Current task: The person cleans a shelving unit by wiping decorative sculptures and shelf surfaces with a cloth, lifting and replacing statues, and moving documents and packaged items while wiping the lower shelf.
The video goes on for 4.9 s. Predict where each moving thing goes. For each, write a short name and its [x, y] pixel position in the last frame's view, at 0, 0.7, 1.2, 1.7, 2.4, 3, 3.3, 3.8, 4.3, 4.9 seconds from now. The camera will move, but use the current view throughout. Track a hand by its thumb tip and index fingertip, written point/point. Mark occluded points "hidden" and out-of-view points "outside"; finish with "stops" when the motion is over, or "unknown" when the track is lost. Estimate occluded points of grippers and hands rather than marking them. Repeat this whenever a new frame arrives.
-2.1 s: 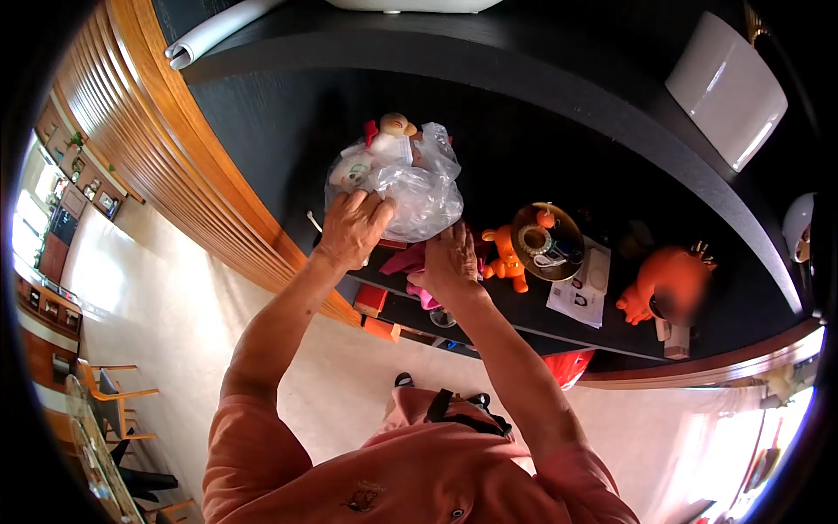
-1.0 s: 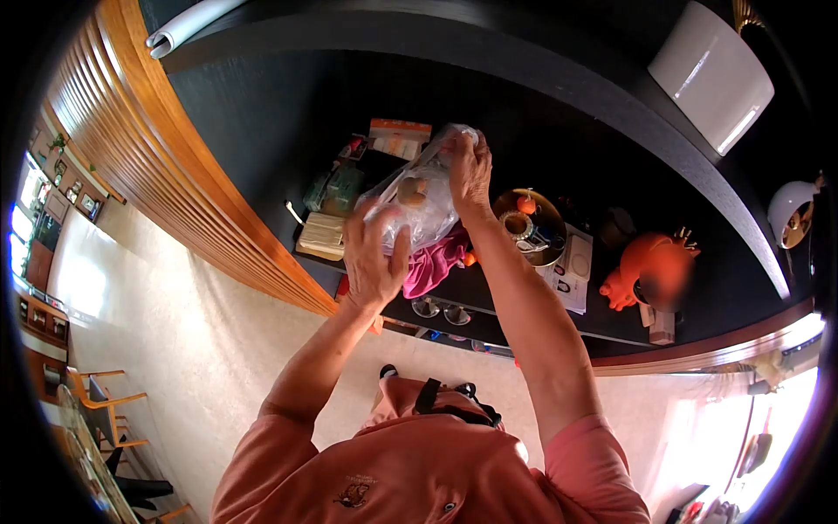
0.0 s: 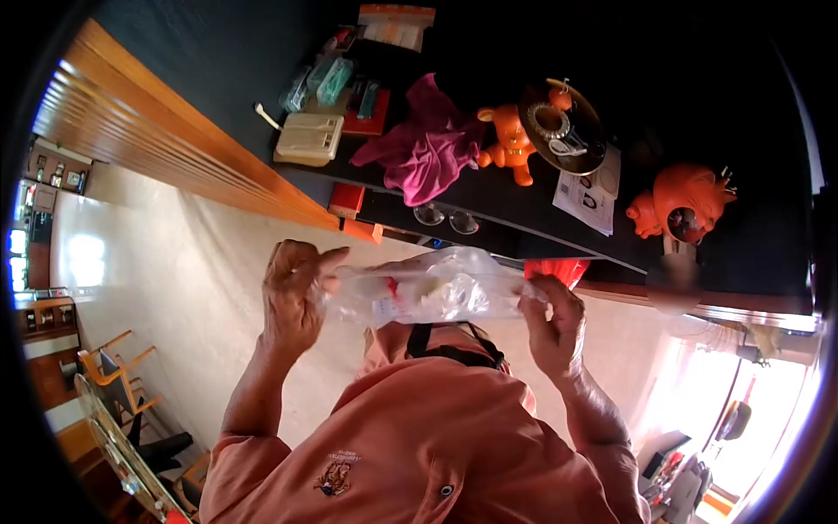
clear plastic bag with small plush toy: [429, 288] [518, 343] [534, 346] [523, 348] [514, 354] [541, 337] [542, 334] [512, 342] [502, 347] [506, 354]
left hand: [340, 276]/[340, 254] [487, 371]/[483, 342] [515, 337]/[519, 326] [494, 380]/[506, 363] [497, 407]/[507, 383] [503, 341]/[517, 326] [529, 354]/[542, 339] [500, 363]/[506, 340] [475, 346]/[487, 329] [495, 394]/[509, 365]
right hand: [524, 295]/[522, 288] [578, 338]/[572, 330] [573, 344]/[576, 328] [582, 332]/[575, 318] [569, 350]/[565, 329] [569, 338]/[566, 325] [526, 380]/[531, 363] [521, 363]/[522, 362] [518, 397]/[497, 384] [459, 416]/[462, 409]

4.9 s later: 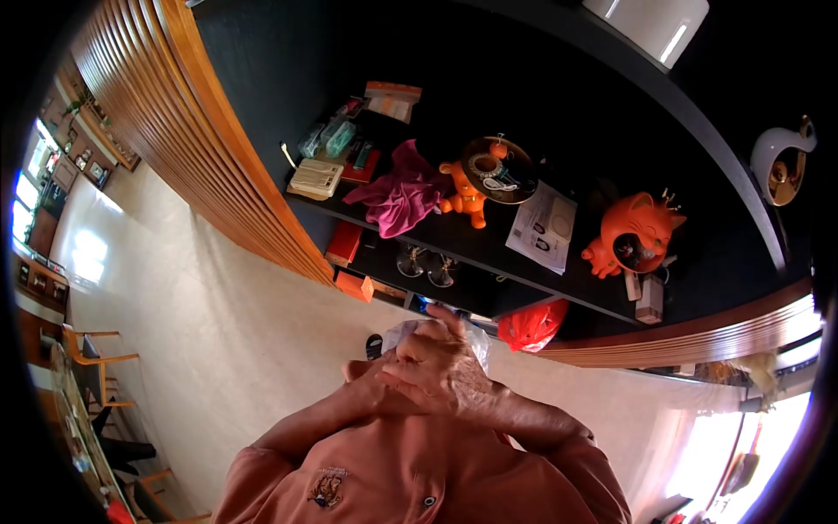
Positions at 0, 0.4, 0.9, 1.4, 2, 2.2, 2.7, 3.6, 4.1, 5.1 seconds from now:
clear plastic bag with small plush toy: [439, 338] [441, 341] [432, 359] [434, 345] [439, 375] [435, 357] [453, 340] [383, 109] [384, 118] [384, 118]
pink cleaning cloth: [399, 193] [399, 193] [399, 193] [399, 193] [399, 193] [399, 193] [399, 193] [399, 193] [399, 175] [425, 189]
left hand: [434, 387]/[447, 359] [450, 373]/[456, 356] [432, 355]/[436, 349] [437, 346]/[438, 343] [456, 365]/[464, 352] [457, 366]/[468, 358] [421, 351]/[425, 346] [356, 290]/[357, 280] [335, 231]/[334, 218] [343, 254]/[346, 245]
right hand: [390, 380]/[393, 372] [395, 391]/[390, 376] [452, 348]/[453, 339] [435, 380]/[435, 357] [451, 361]/[462, 335] [459, 355]/[457, 337] [508, 303]/[492, 319] [380, 97]/[375, 82] [388, 201]/[402, 177] [396, 202]/[408, 195]

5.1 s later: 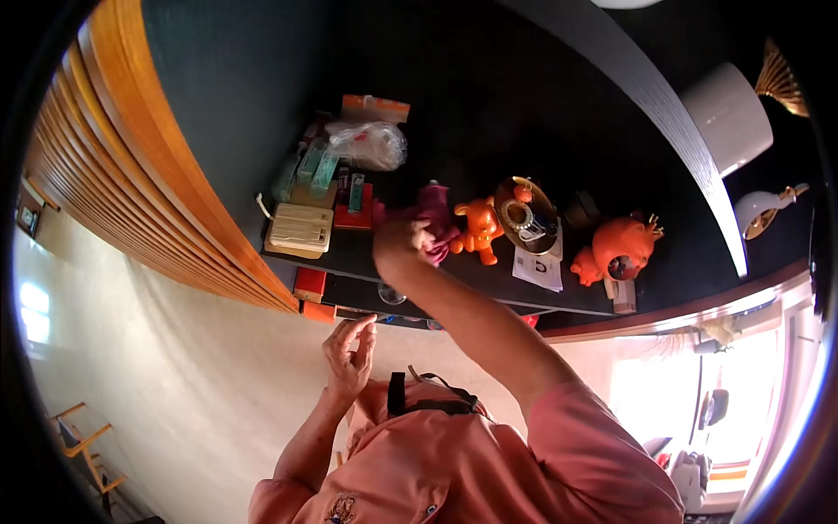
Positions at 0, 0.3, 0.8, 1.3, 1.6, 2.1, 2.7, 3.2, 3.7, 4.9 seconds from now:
pink cleaning cloth: [426, 225] [400, 249] [485, 349] [501, 279] [532, 336] [510, 390] [554, 367] [602, 309] [505, 363] [379, 272]
left hand: [371, 328]/[373, 317] [375, 345]/[374, 335] [380, 279]/[383, 268] [523, 307]/[530, 300] [548, 303]/[552, 293] [540, 285]/[540, 272] [550, 299]/[556, 288] [501, 340]/[509, 331] [466, 354]/[464, 349] [385, 382]/[389, 383]
right hand: [394, 243]/[404, 232] [397, 287]/[392, 262] [495, 353]/[490, 339] [506, 317]/[504, 294] [535, 361]/[533, 344] [514, 404]/[517, 384] [557, 377]/[568, 356] [600, 327]/[605, 307] [521, 364]/[516, 346] [386, 305]/[371, 276]

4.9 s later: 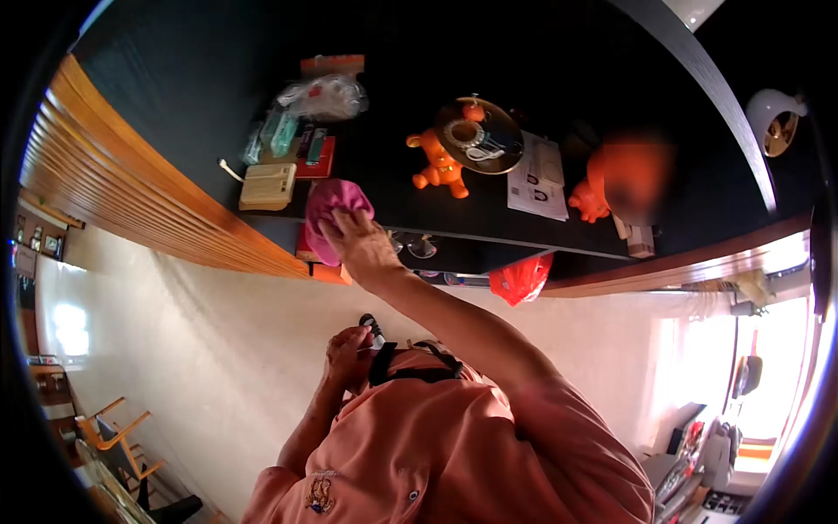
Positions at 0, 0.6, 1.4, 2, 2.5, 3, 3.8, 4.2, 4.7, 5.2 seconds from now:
pink cleaning cloth: [335, 214] [553, 321] [516, 326] [384, 314] hidden hidden [82, 227] hidden [717, 53] [769, 188]
left hand: [362, 330]/[369, 332] [408, 367]/[408, 363] [500, 317]/[512, 319] [361, 293]/[377, 290] [328, 294]/[338, 292] [324, 291]/[332, 290] [95, 251]/[76, 238] unknown
right hand: [346, 247]/[327, 219] [555, 337]/[559, 318] [511, 365]/[519, 333] [547, 285]/[557, 268] [606, 246]/[640, 211] [425, 36]/outside [307, 273]/[302, 257] [389, 290]/[388, 277] [498, 319]/[499, 308] [565, 367]/[563, 358]

